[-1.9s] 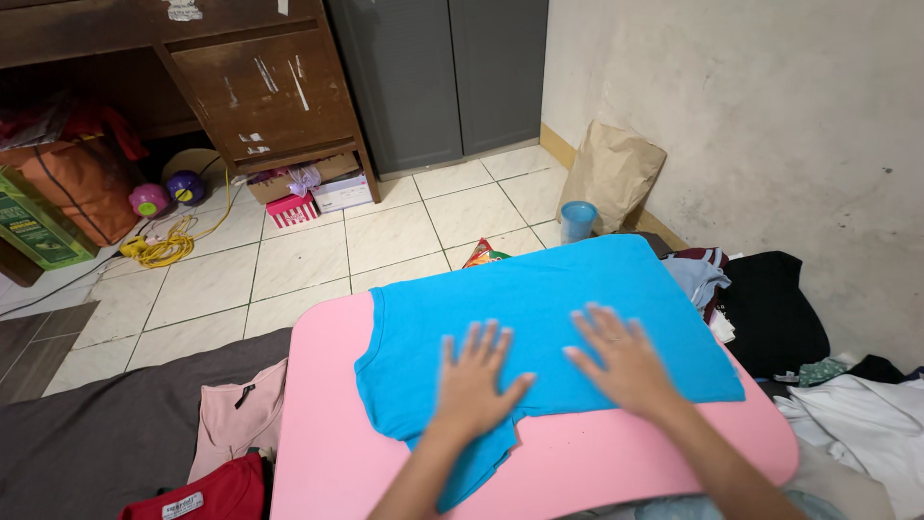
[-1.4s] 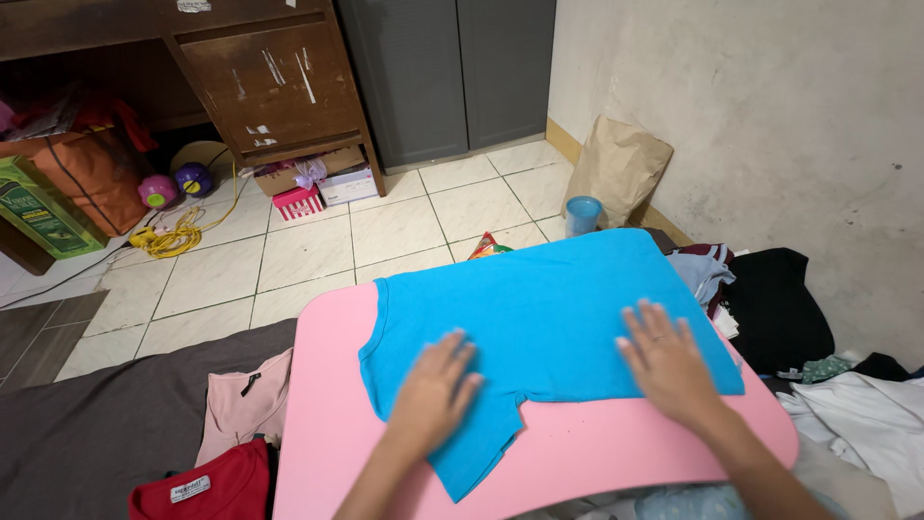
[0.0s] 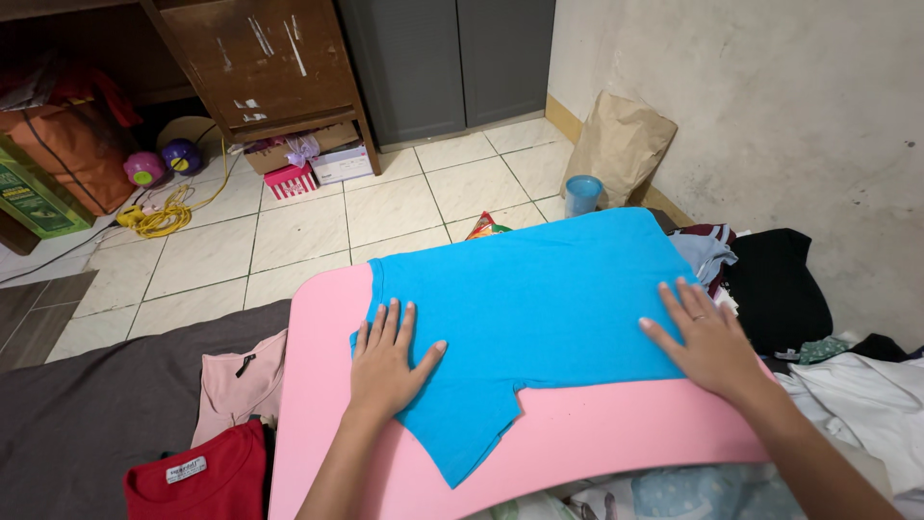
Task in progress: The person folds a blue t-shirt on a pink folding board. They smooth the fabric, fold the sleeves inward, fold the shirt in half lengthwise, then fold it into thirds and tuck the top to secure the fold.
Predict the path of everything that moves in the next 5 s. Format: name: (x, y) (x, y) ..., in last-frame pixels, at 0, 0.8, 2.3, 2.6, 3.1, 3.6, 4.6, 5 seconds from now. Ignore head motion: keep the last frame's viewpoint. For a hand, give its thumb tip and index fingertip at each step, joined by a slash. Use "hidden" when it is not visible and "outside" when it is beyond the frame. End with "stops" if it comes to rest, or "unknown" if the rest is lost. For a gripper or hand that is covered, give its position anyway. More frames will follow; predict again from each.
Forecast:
left hand: (442, 347)/(405, 304) (498, 332)/(468, 287) (423, 331)/(403, 298) (424, 331)/(404, 298) (423, 331)/(403, 298) (426, 331)/(405, 299) (438, 321)/(408, 290) (510, 317)/(490, 281)
right hand: (646, 329)/(665, 282) (605, 316)/(627, 272) (613, 313)/(639, 268) (512, 324)/(534, 276) (489, 343)/(493, 294) (632, 307)/(655, 269) (612, 305)/(631, 265) (539, 317)/(548, 278)

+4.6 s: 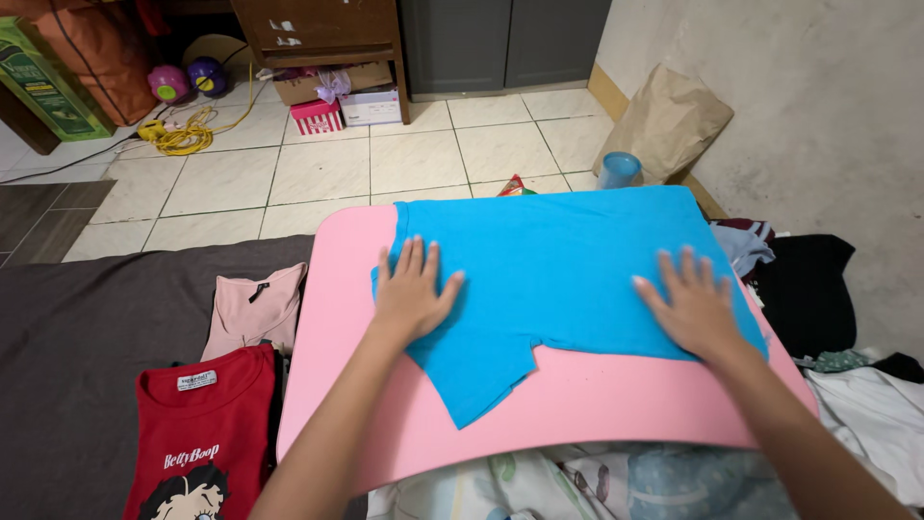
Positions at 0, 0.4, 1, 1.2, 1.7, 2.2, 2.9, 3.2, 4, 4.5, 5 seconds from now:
left hand: (459, 277)/(432, 242) (534, 284)/(517, 245) (501, 245)/(475, 213) (525, 232)/(511, 201) (457, 227)/(431, 198) (564, 308)/(548, 266) (461, 309)/(434, 264) (459, 310)/(433, 264) (567, 362)/(561, 344) (546, 348)/(552, 343) (545, 347)/(545, 345)
right hand: (639, 287)/(664, 250) (562, 289)/(577, 251) (599, 256)/(628, 225) (545, 239)/(558, 208) (658, 233)/(688, 210) (584, 304)/(594, 264) (513, 307)/(516, 268) (523, 307)/(536, 261) (578, 375)/(578, 355) (618, 357)/(608, 345) (698, 376)/(696, 349)

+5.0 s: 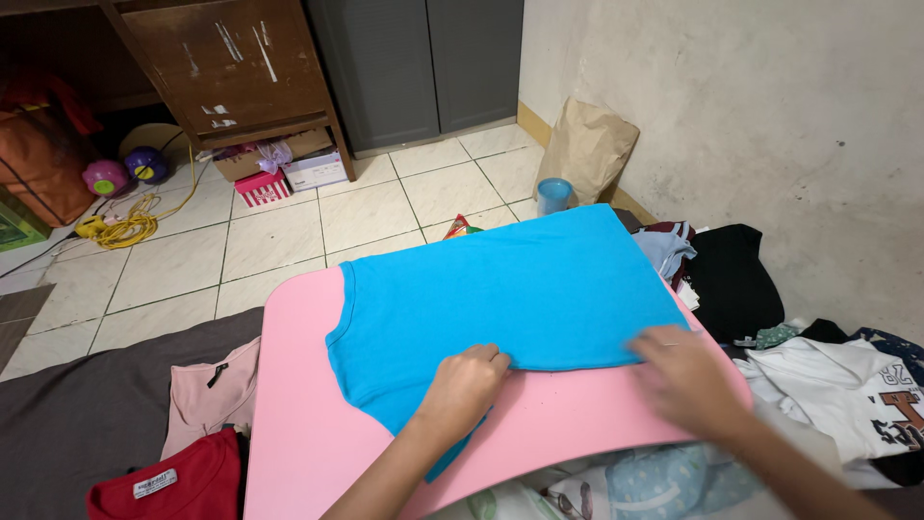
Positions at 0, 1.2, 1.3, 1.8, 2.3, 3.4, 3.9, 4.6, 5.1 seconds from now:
left hand: (498, 374)/(498, 372) (503, 377)/(504, 373) (501, 375)/(504, 371) (481, 395)/(485, 388) (445, 456)/(425, 437) (479, 420)/(441, 424) (416, 451)/(412, 439) (419, 407)/(401, 391) (407, 423)/(366, 372)
right hand: (639, 374)/(632, 349) (540, 386)/(529, 363) (533, 380)/(526, 366) (665, 357)/(653, 344) (496, 429)/(480, 405) (479, 397)/(473, 386) (485, 389)/(479, 377) (441, 411)/(429, 378) (422, 449)/(413, 386)

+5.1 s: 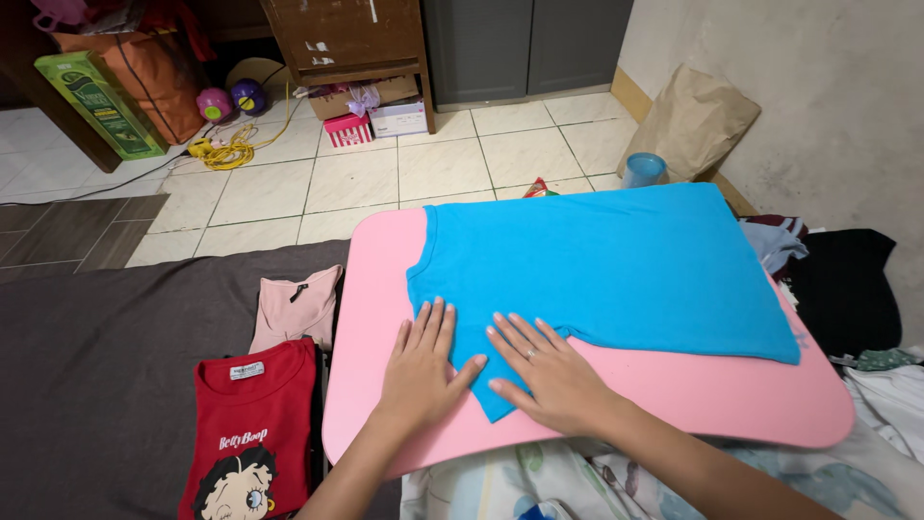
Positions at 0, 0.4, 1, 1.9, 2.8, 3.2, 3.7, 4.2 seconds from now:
left hand: (480, 360)/(446, 307) (487, 297)/(468, 266) (489, 299)/(470, 262) (530, 253)/(493, 220) (587, 217)/(569, 190) (581, 220)/(568, 192) (482, 226)/(446, 203) (593, 291)/(573, 254)
right hand: (494, 386)/(492, 328) (511, 294)/(508, 263) (710, 302)/(736, 263) (681, 262)/(706, 235) (669, 202)/(693, 181) (599, 227)/(615, 198) (688, 233)/(712, 210) (605, 295)/(609, 262)

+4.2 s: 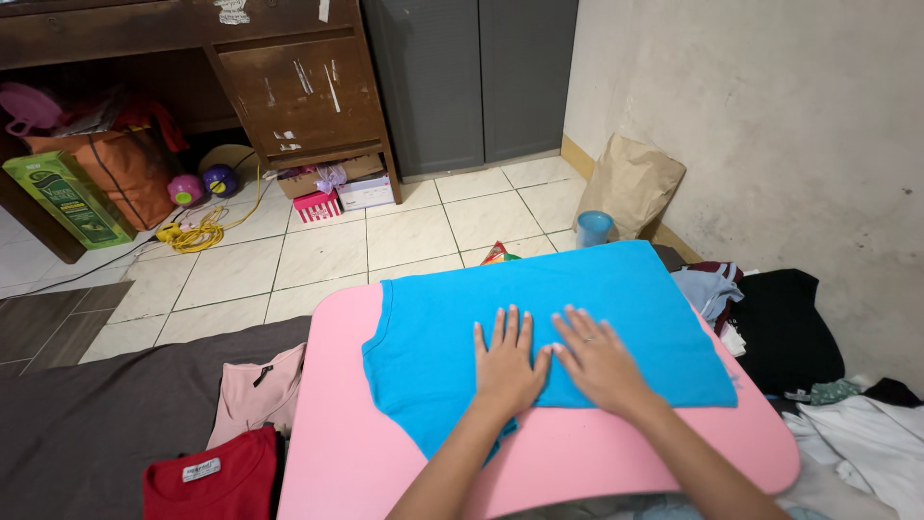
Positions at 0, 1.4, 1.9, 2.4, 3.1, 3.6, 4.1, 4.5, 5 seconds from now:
left hand: (546, 350)/(525, 314) (537, 404)/(530, 383) (546, 409)/(539, 401) (528, 409)/(529, 397) (522, 403)/(527, 396) (532, 413)/(522, 408) (502, 379)/(496, 339) (398, 384)/(397, 348) (413, 431)/(422, 373)
right hand: (558, 352)/(560, 318) (650, 364)/(648, 338) (562, 408)/(567, 402) (724, 403)/(709, 385) (565, 401)/(560, 392) (704, 416)/(702, 395) (589, 376)/(587, 333) (699, 379)/(687, 344) (700, 397)/(681, 360)

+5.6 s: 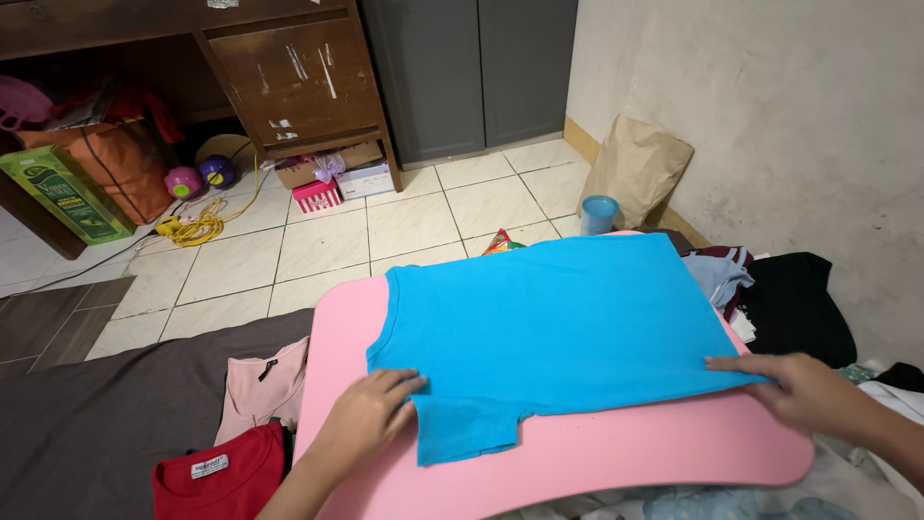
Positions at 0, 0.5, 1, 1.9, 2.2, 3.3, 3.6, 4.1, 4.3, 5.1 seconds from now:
blue t-shirt: (552, 332) (549, 301) (552, 294) (549, 307) (552, 313) (559, 317) stops
left hand: (411, 409)/(423, 382) (419, 332)/(404, 341) (409, 307)/(394, 306) (404, 337)/(389, 321) (415, 358)/(400, 340) (542, 414)/(515, 371) (505, 415)/(471, 373) (650, 362)/(645, 332) (656, 365)/(655, 330) (693, 400)/(693, 357)
right hand: (747, 391)/(709, 367) (718, 308)/(708, 314) (701, 304)/(706, 296) (699, 326)/(712, 319) (705, 325)/(725, 313) (618, 409)/(614, 354) (686, 402)/(691, 348) (711, 355)/(706, 328) (714, 349)/(719, 338) (741, 373)/(724, 343)

